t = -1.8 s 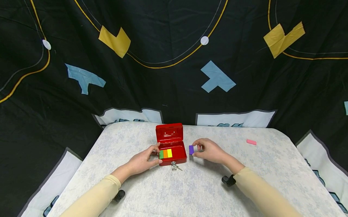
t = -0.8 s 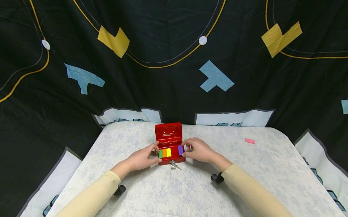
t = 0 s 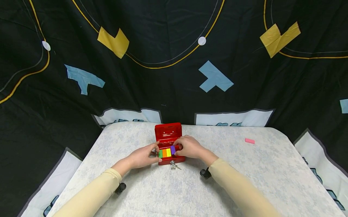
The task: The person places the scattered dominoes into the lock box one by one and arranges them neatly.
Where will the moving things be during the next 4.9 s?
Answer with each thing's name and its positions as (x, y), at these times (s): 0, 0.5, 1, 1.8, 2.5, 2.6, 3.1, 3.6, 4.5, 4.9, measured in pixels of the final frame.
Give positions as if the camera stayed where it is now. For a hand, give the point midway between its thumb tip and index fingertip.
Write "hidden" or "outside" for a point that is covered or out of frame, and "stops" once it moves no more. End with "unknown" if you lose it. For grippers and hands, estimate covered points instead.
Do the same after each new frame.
right hand: (171, 150) (170, 150) (171, 150) (170, 151) (170, 151) (170, 151) (170, 150) (174, 147) (195, 140) (207, 139)

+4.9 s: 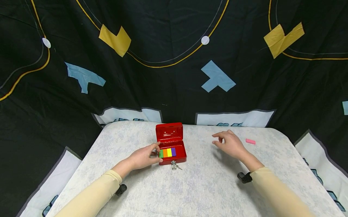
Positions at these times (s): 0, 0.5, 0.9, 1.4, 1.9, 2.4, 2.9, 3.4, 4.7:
right hand: (208, 139) (222, 141) (228, 142) (235, 145) (248, 147) (254, 147) (249, 144) (249, 145) (243, 144)

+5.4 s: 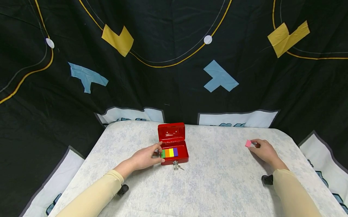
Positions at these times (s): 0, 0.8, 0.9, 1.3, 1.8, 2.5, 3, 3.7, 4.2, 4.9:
pink domino: (249, 143) (248, 143) (248, 143) (248, 143) (246, 144) (231, 141) (222, 141) (213, 142) (206, 144) (199, 147)
right hand: (246, 145) (245, 145) (245, 145) (245, 145) (242, 144) (228, 141) (219, 141) (210, 143) (204, 145) (197, 147)

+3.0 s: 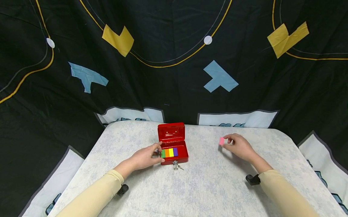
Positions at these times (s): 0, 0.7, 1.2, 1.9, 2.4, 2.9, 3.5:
pink domino: (222, 141) (213, 142) (206, 144) (199, 147) (189, 148) (183, 149) (179, 151)
right hand: (218, 141) (210, 143) (204, 145) (196, 147) (187, 147) (180, 148) (177, 151)

